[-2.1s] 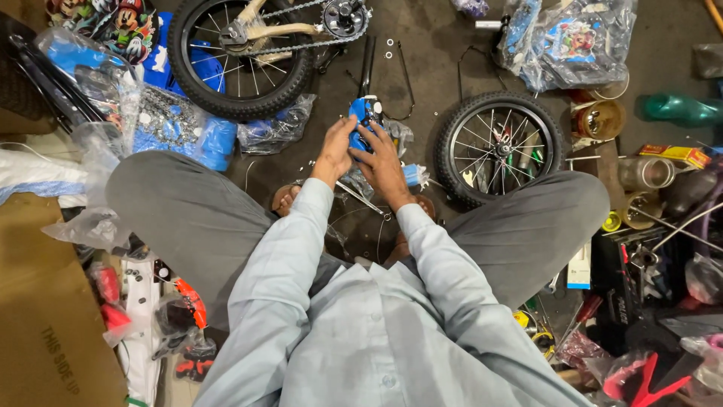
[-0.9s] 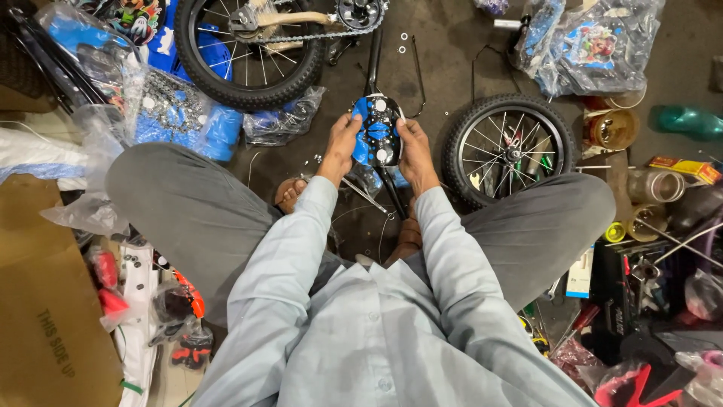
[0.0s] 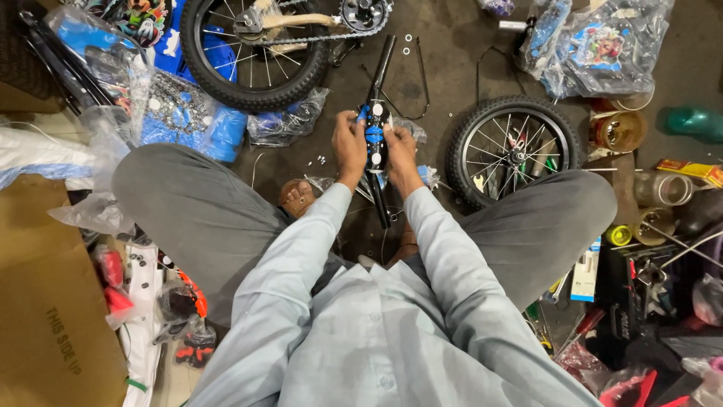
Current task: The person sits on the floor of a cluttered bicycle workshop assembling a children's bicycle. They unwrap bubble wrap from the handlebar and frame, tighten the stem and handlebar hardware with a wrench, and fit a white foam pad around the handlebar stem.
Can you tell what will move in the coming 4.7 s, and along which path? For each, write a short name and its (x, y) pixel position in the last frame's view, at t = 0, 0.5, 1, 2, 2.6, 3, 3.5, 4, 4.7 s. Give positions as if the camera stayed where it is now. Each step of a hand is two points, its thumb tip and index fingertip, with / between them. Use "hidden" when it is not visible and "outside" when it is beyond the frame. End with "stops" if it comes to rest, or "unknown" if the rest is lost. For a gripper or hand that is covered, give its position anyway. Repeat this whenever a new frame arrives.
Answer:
black bicycle handlebar: (375, 132) (377, 131) (377, 132) (343, 146) (343, 141) (381, 131) (308, 206) (339, 195) (322, 189)
blue, black and white foam pad: (375, 135) (377, 134) (377, 136) (346, 153) (348, 145) (381, 139) (308, 220) (340, 206) (330, 201)
left hand: (361, 120)/(355, 117) (364, 128)/(362, 122) (369, 142)/(369, 120) (344, 130)/(342, 131) (344, 126)/(343, 129) (378, 108)/(383, 111) (290, 182)/(312, 184) (323, 172)/(346, 183) (313, 162)/(330, 175)
right hand: (387, 125)/(385, 128) (389, 124)/(388, 127) (389, 125)/(391, 127) (365, 132)/(354, 132) (346, 158)/(350, 137) (404, 145)/(400, 134) (323, 219)/(314, 208) (334, 220)/(348, 198) (347, 220)/(349, 213)

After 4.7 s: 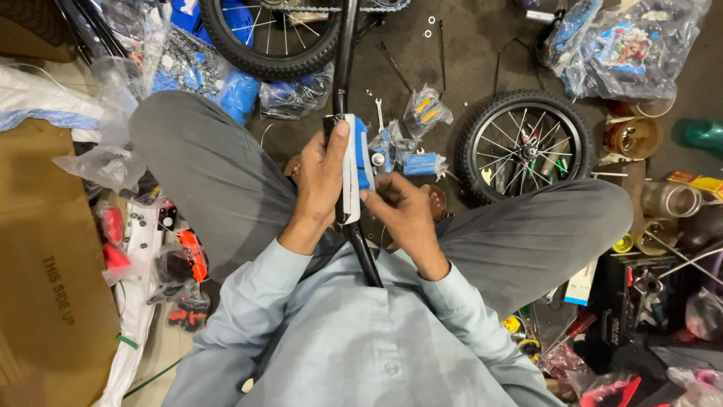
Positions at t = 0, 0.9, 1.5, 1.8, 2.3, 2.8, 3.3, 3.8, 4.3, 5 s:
left hand: (342, 125)/(355, 142) (357, 126)/(363, 136) (353, 128)/(361, 139) (357, 131)/(364, 141) (354, 129)/(362, 141) (351, 129)/(360, 141) (348, 128)/(356, 141) (350, 129)/(359, 139) (347, 127)/(356, 142) (339, 128)/(350, 145)
right hand: (367, 191)/(369, 185) (367, 113)/(378, 131) (371, 204)/(371, 194) (374, 210)/(373, 203) (381, 200)/(383, 193) (372, 208)/(370, 197) (378, 206)/(381, 191) (373, 202)/(382, 194) (376, 209)/(371, 196) (363, 193)/(362, 183)

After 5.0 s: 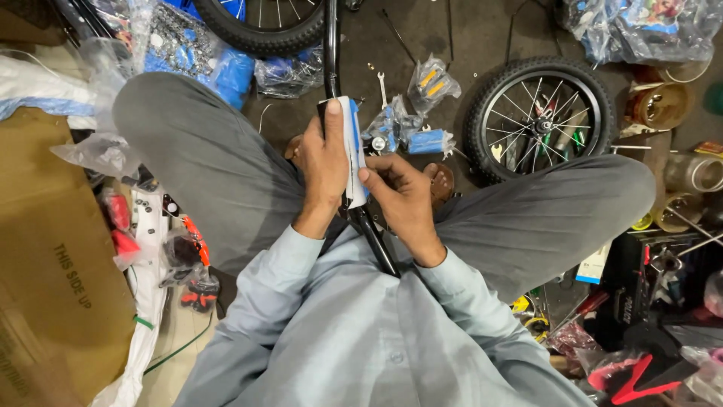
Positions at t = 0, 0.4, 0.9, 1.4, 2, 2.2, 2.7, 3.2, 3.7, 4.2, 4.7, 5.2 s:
black bicycle handlebar: (345, 139) (337, 137) (336, 142) (349, 144) (348, 138) (350, 132) (346, 129) (358, 124) (362, 123) (358, 130) (361, 132) (353, 93)
blue, black and white foam pad: (349, 151) (342, 146) (340, 145) (352, 154) (355, 148) (362, 142) (355, 139) (368, 134) (374, 129) (364, 136) (366, 135) (355, 103)
left hand: (334, 104)/(346, 122) (335, 104)/(340, 121) (328, 109)/(341, 119) (336, 121)/(370, 126) (337, 112)/(353, 115) (338, 111)/(362, 106) (338, 103)/(352, 88) (338, 94)/(372, 92) (349, 97)/(378, 88) (334, 99)/(351, 96) (332, 101)/(346, 102) (369, 57)/(372, 62)
right hand: (361, 172)/(359, 162) (354, 170)/(354, 159) (347, 184)/(351, 168) (365, 184)/(370, 172) (356, 200)/(376, 161) (375, 187)/(388, 156) (358, 180)/(374, 146) (355, 157)/(377, 127) (363, 144)/(378, 114) (366, 162)/(386, 133) (376, 164)/(398, 149) (362, 199)/(354, 182)

